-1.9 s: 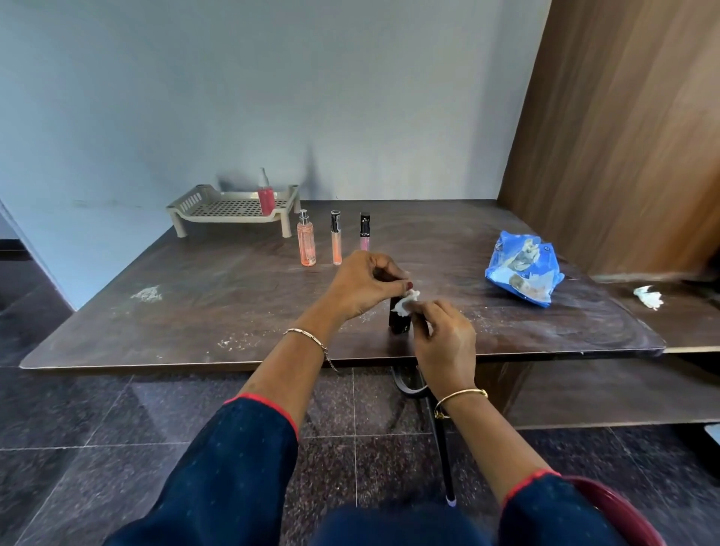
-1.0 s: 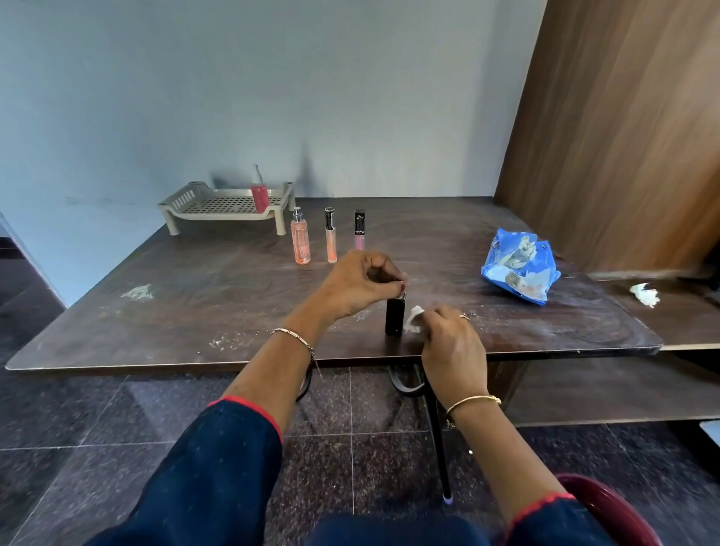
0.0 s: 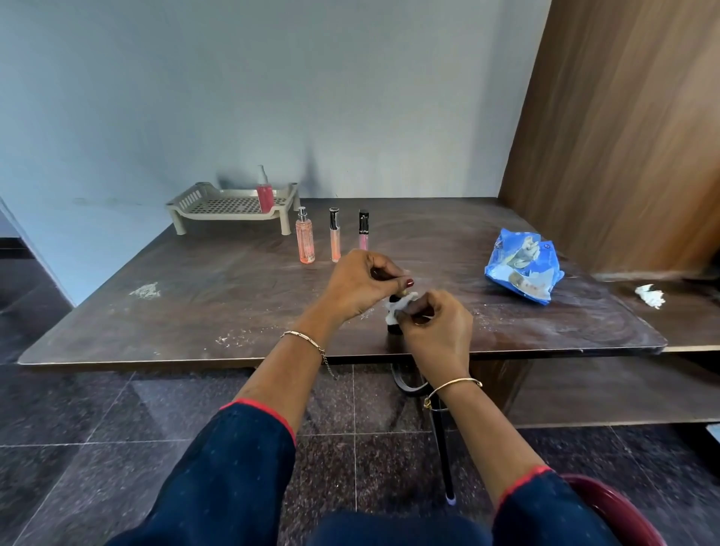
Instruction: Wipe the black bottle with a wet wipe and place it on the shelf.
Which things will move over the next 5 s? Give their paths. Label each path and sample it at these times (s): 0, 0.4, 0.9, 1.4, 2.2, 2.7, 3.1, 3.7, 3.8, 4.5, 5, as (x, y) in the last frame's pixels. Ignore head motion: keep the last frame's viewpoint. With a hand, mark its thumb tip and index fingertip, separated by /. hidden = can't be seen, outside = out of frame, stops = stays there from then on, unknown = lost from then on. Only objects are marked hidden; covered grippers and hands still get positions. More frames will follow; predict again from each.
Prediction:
crumpled white wet wipe: (401, 305) (399, 317) (398, 325) (397, 298) (398, 306) (400, 325) (397, 318) (396, 316) (410, 306) (395, 312) (376, 316)
left hand: (408, 283)/(403, 280) (407, 284)/(404, 281) (409, 284)/(405, 280) (402, 283)/(399, 278) (398, 284)/(395, 280) (395, 284)/(394, 281) (401, 290)/(404, 282) (393, 283)/(388, 284) stops
right hand: (401, 315)/(407, 315) (406, 326)/(405, 316) (399, 327)/(404, 321) (399, 298)/(402, 290) (401, 317)/(401, 304) (405, 338)/(403, 325) (402, 326)/(405, 308) (402, 326)/(402, 316) (413, 315)/(414, 302) (401, 331)/(392, 323) (385, 327)/(376, 320)

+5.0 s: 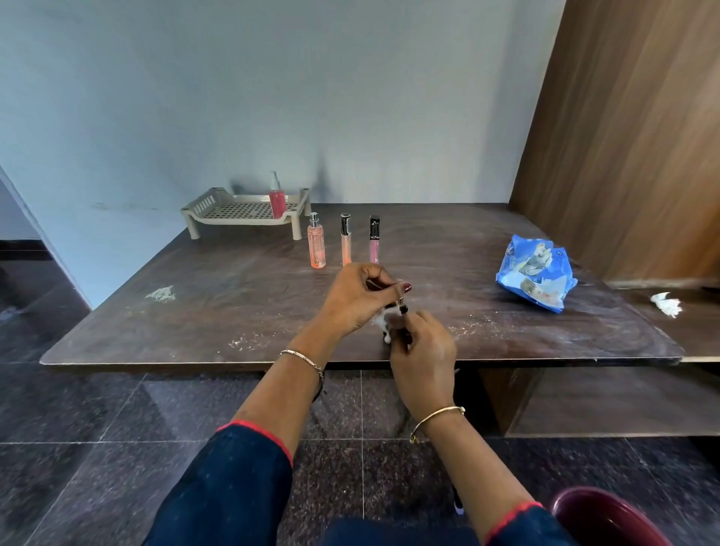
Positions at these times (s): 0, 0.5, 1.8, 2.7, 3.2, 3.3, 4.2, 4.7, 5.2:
crumpled white wet wipe: (387, 322) (402, 333) (382, 326) (430, 324) (398, 335) (397, 340) (399, 310) (400, 333) (398, 340)
right hand: (396, 334)/(388, 326) (416, 341)/(407, 330) (404, 345)/(393, 333) (443, 332)/(432, 326) (407, 338)/(402, 331) (408, 346)/(397, 341) (405, 309)/(399, 297) (397, 336)/(401, 327) (395, 337)/(405, 333)

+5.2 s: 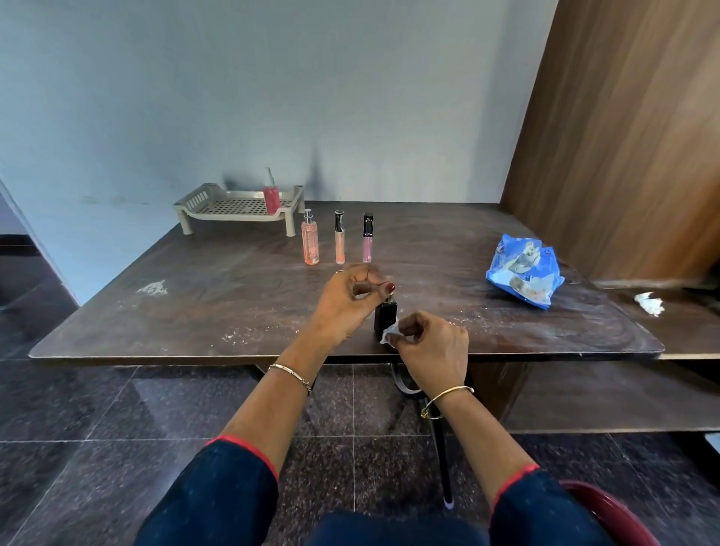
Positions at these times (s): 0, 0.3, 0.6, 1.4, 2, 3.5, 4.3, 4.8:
black perfume bottle with gold nozzle: (385, 319) (386, 314) (388, 314) (388, 313) (386, 316) (251, 190) (252, 199) (254, 199)
crumpled white wet wipe: (390, 334) (417, 312) (394, 276) (412, 282) (399, 319) hidden hidden hidden
left hand: (392, 288)/(390, 288) (391, 321)/(376, 274) (394, 322)/(383, 298) (394, 320)/(387, 301) (392, 322)/(387, 301) (258, 193)/(246, 181) (251, 205)/(250, 194) (257, 181)/(235, 152)
right hand: (388, 331)/(397, 328) (411, 315)/(422, 307) (399, 277)/(398, 265) (414, 285)/(415, 275) (409, 317)/(402, 309) (280, 170)/(263, 161) (303, 184)/(295, 189) (316, 175)/(305, 179)

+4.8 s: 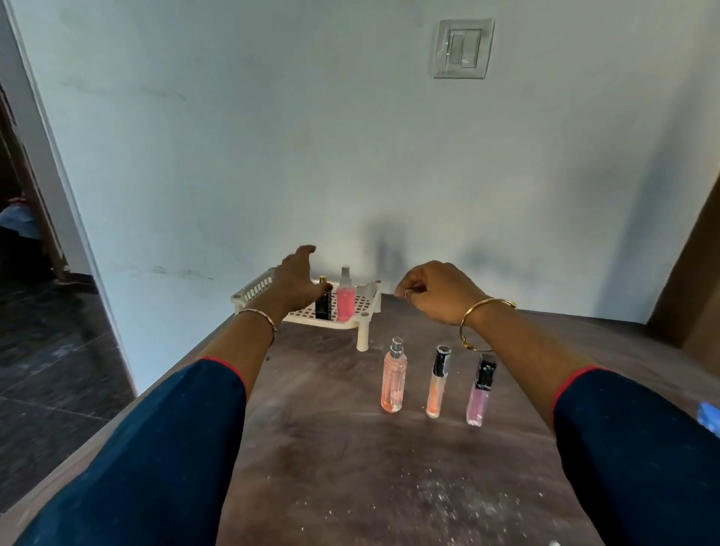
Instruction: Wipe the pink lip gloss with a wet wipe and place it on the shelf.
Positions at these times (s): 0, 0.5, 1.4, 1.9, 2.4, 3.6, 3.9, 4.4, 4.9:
crumpled white wet wipe: hidden outside outside outside outside (534, 523) (526, 501) (541, 514) (539, 524)
pink lip gloss with black cap: (480, 392) (480, 392) (486, 398) (512, 445) (535, 537) outside outside (534, 544) (536, 536)
left hand: (331, 286)/(310, 247) (479, 321)/(469, 320) (509, 361)/(485, 357) (545, 405)/(514, 398) (582, 488)/(538, 469) (484, 475)/(557, 483) (493, 470)/(554, 481) (501, 464)/(555, 486) (496, 461)/(555, 485)
right hand: (413, 291)/(396, 293) (513, 348)/(500, 346) (557, 405)/(541, 403) (563, 521)/(561, 505) outside outside/(549, 519) outside/(550, 508) outside/(556, 509) outside/(560, 521)

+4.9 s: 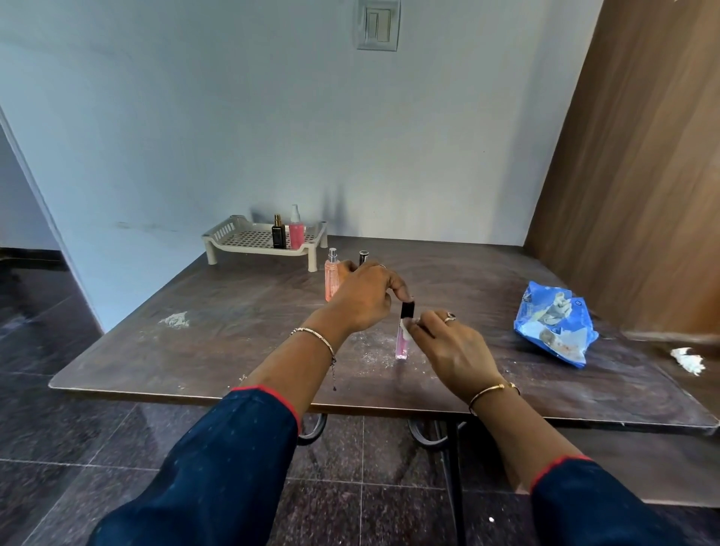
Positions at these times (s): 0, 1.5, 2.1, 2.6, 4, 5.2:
crumpled white wet wipe: (406, 325) (431, 331) (408, 315) (405, 362) (413, 318) (422, 345)
left hand: (381, 293)/(411, 300) (412, 291)/(405, 301) (408, 291)/(392, 299) (401, 296)/(392, 301) (412, 284)/(398, 305) (417, 310)/(414, 303)
right hand: (427, 337)/(414, 319) (448, 336)/(433, 331) (407, 331)/(408, 331) (404, 357)/(409, 353) (415, 317)/(425, 313) (418, 351)/(428, 340)

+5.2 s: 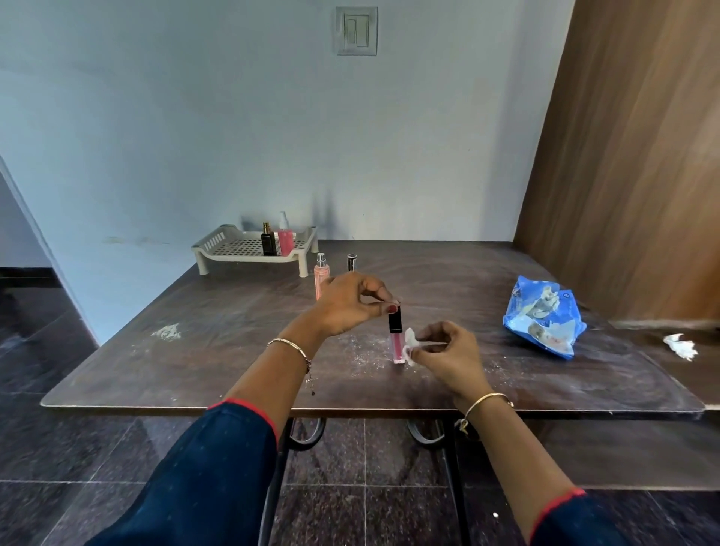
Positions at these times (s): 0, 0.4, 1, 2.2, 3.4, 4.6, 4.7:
crumpled white wet wipe: (412, 344) (412, 315) (409, 322) (403, 332) (418, 353) stops
pink lip gloss with black cap: (396, 333) (402, 336) (402, 337) (401, 337) (402, 336) (410, 359) (408, 359)
left hand: (403, 310)/(401, 303) (404, 302)/(406, 298) (404, 303)/(405, 301) (403, 303)/(406, 301) (403, 316)/(403, 306) (414, 323)/(412, 323) (413, 323)/(412, 325)
right hand: (407, 351)/(417, 340) (409, 320)/(414, 309) (408, 328)/(410, 320) (400, 334)/(406, 332) (419, 349)/(417, 346) (419, 361)/(412, 349) (423, 362)/(417, 347)

